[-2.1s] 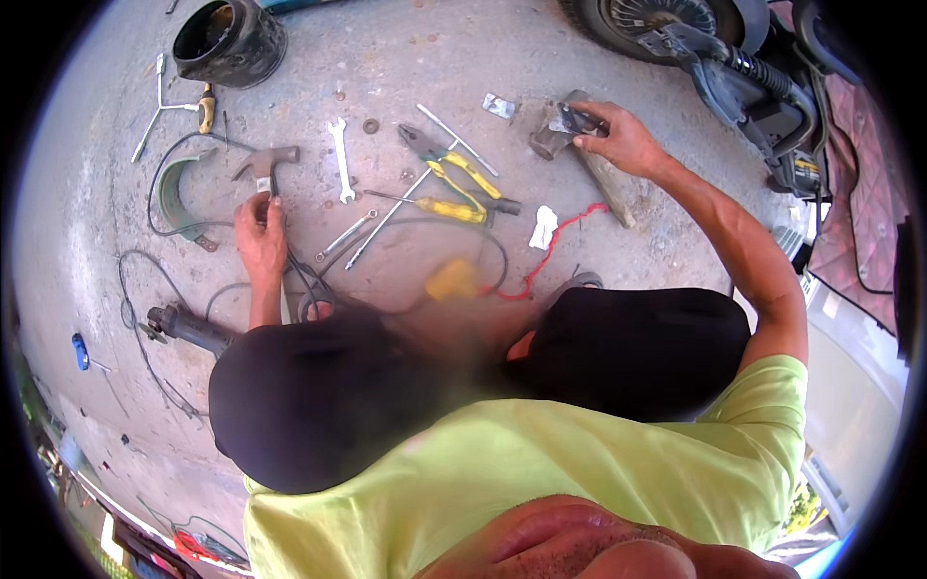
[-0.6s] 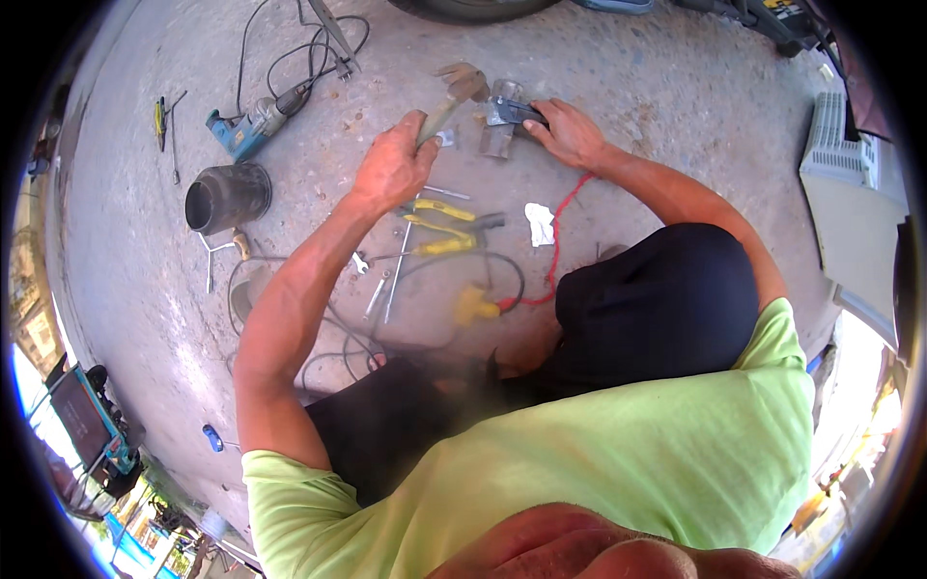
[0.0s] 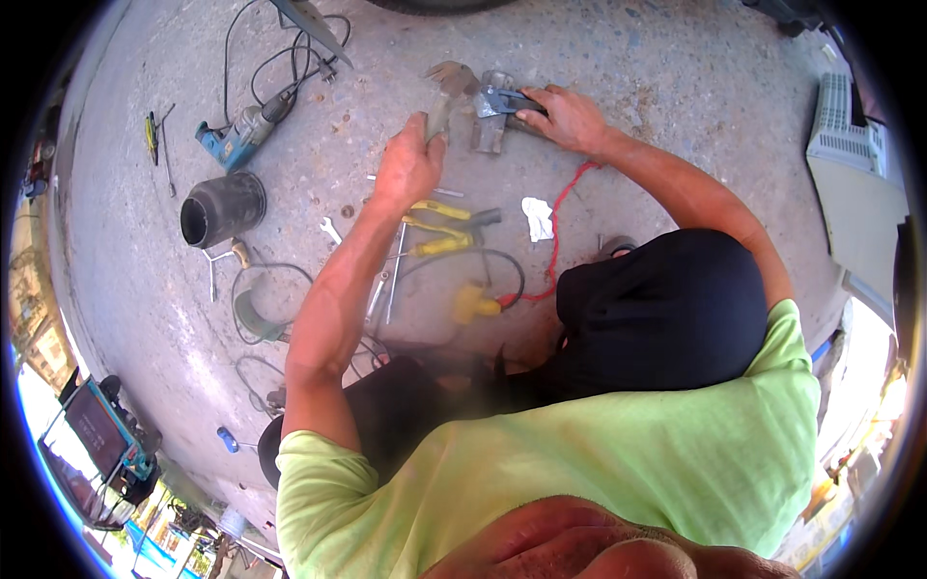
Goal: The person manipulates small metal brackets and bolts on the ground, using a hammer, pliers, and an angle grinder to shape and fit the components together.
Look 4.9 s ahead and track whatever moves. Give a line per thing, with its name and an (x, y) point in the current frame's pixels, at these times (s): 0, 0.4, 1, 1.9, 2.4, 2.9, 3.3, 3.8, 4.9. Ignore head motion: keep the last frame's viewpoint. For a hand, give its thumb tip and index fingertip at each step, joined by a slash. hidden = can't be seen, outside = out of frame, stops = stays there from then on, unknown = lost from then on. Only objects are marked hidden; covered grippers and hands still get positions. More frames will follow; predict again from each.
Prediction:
claw hammer: (439, 116) (444, 115) (422, 185) (471, 263) stops
metal bracket with two dark arms: (507, 103) (510, 103) (525, 87) (507, 100) (546, 104) (555, 141) (553, 145) (546, 157) (395, 187)
left hand: (438, 137)/(427, 126) (443, 139)/(430, 128) (440, 176)/(435, 180) (463, 165)/(461, 157) (456, 106)/(461, 93) (471, 98)/(476, 83) (465, 94)/(466, 86) (468, 97)/(474, 82) (329, 265)/(330, 261)
right hand: (523, 115)/(523, 92) (525, 115)/(525, 92) (531, 104)/(537, 87) (517, 120)/(524, 90) (555, 127)/(557, 122) (570, 131)/(541, 155) (568, 128)/(534, 166) (562, 137)/(533, 175) (428, 187)/(453, 190)

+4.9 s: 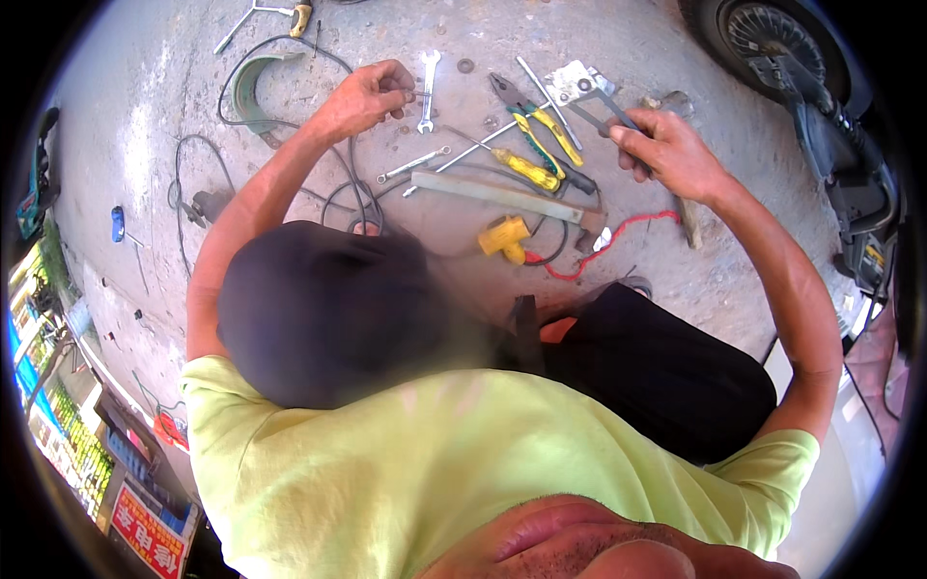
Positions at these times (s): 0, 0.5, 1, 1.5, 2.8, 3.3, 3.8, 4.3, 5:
metal bracket with two dark arms: (597, 104) (395, 122) (378, 138) (386, 138) (411, 118) (388, 107) (362, 90) stops
small thin metal pin: hidden hidden hidden hidden hidden (459, 96) (446, 109) (414, 120) (425, 125)
left hand: (407, 95)/(407, 93) (395, 132)/(409, 130) (370, 123)/(383, 131) (381, 121)/(392, 131) (407, 108)/(420, 120) (385, 91)/(397, 102) (406, 116)/(407, 103) (407, 128)/(411, 122) (418, 125)/(413, 115)
right hand: (612, 131)/(614, 149) (409, 144)/(410, 148) (447, 123)/(454, 110) (479, 64)/(490, 64) (437, 126)/(435, 118) (470, 95)/(468, 89) (458, 105)/(457, 110) (538, 181)/(543, 172) (531, 136)/(524, 111)

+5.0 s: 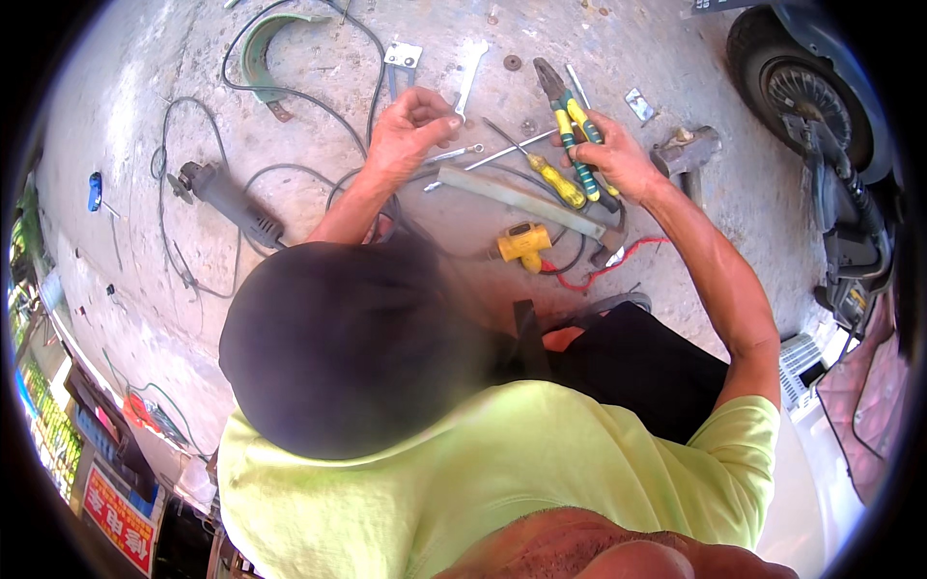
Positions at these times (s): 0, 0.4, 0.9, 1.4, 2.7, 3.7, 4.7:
metal bracket with two dark arms: (401, 72) (401, 72) (401, 72) (401, 72) (401, 72) (484, 65) (482, 63)
yellow and green pliers: (568, 123) (505, 154) (493, 157) (494, 158) (529, 111) (568, 98) (558, 95)
small thin metal pin: (461, 120) (459, 111) (459, 109) (453, 116) (509, 72) (536, 61) (520, 56)
left hand: (454, 120)/(447, 107) (448, 112)/(451, 101) (448, 111)/(449, 104) (444, 112)/(464, 98) (472, 98)/(457, 72) (462, 89)/(466, 55) (461, 84)/(468, 53)
right hand: (570, 149)/(560, 120) (531, 195)/(506, 155) (523, 200)/(495, 157) (515, 196)/(490, 155) (551, 159)/(562, 103) (570, 140)/(584, 96) (562, 137)/(575, 88)

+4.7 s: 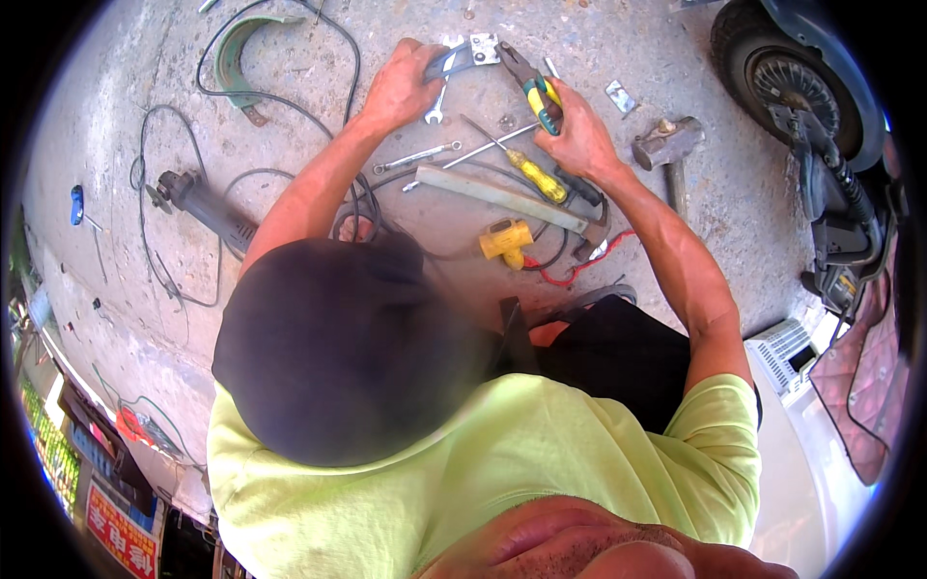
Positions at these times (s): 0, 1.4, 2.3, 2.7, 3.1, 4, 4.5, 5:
claw hammer: (514, 203) (514, 203) (514, 203) (514, 203) (505, 215) (432, 87) (379, 45) (406, 50)
left hand: (438, 80)/(444, 49) (432, 78)/(441, 49) (435, 82)/(439, 52) (491, 186)/(500, 160) (474, 216)/(487, 199) (412, 136)/(402, 127) (362, 129)/(375, 110) (385, 108)/(377, 122)

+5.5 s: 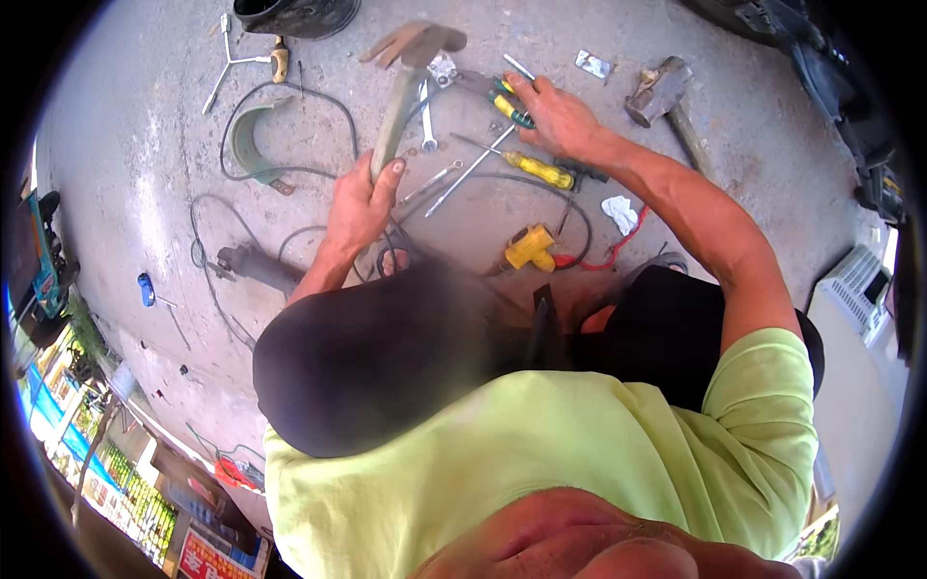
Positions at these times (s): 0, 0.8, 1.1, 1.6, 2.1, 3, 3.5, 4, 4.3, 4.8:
claw hammer: (395, 116) (386, 130) (388, 99) (369, 119) (385, 184) (364, 184) stops
metal bracket with two dark arms: (432, 84) (432, 84) (432, 84) (432, 84) (403, 55) (336, 121) (312, 159) (305, 159) (335, 142) (419, 132)
yellow and green pliers: (498, 96) (499, 97) (504, 98) (501, 96) (514, 84) (450, 128) (416, 165) (425, 162) (459, 151) (464, 181)
left hand: (399, 170)/(393, 177) (385, 171)/(378, 171) (397, 161)/(390, 162) (396, 169)/(387, 171) (395, 228)/(395, 235) (382, 126)/(363, 79) (307, 128)/(359, 120) (297, 125)/(356, 130) (328, 106)/(357, 107) (423, 106)/(433, 102)
right hand: (528, 138)/(512, 84) (526, 132)/(510, 80) (529, 132)/(515, 80) (530, 130)/(514, 77) (526, 118)/(522, 65) (510, 153)/(441, 141) (488, 216)/(424, 180) (483, 198)/(442, 184) (488, 179)/(461, 159) (435, 142)/(427, 129)

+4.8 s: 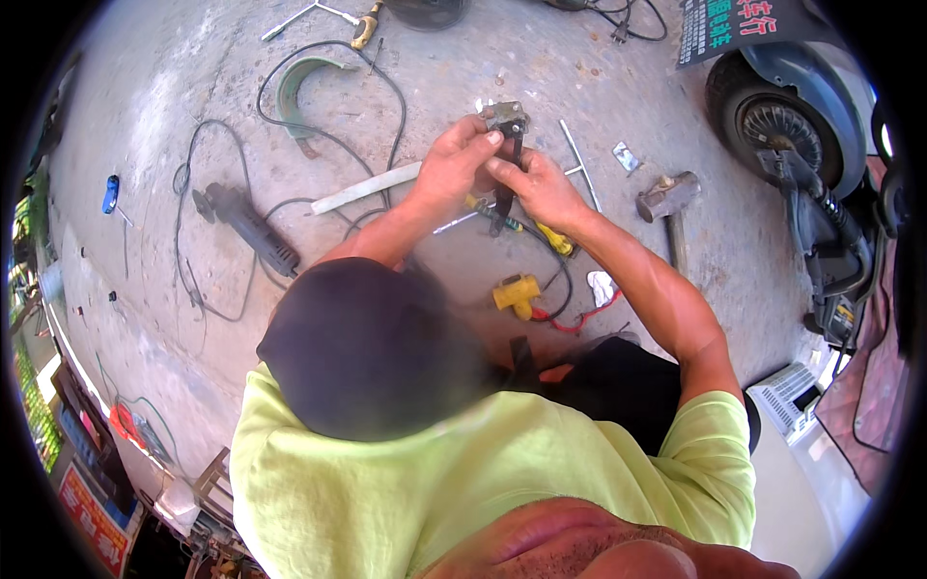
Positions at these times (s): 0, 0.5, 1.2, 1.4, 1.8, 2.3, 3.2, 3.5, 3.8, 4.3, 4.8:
metal bracket with two dark arms: (507, 156) (589, 164) (677, 208) (694, 194) (706, 212) (704, 222) (674, 232) (637, 219) (669, 216) (639, 210) (619, 189)
yellow and green pliers: (495, 213) (491, 192) (441, 210) (457, 166) (461, 125) (513, 151) (532, 163) (534, 173) (523, 159) (535, 158) (517, 141)
left hand: (492, 133)/(497, 133) (468, 204)/(478, 180) (440, 207)/(447, 190) (432, 191)/(439, 150) (451, 151)/(447, 147) (482, 191)/(517, 151) (486, 187)/(503, 167) (501, 213)/(508, 187) (480, 187)/(495, 166) (500, 195)/(512, 171) (493, 178)/(498, 153)
right hand: (489, 169)/(479, 155) (576, 163)/(565, 170) (630, 189)/(618, 193) (638, 172)/(623, 175) (645, 169)/(622, 174) (640, 190)/(610, 190) (614, 206)/(595, 210) (586, 194)/(573, 197) (608, 200)/(596, 212) (591, 186)/(584, 195) (576, 160)/(565, 172)

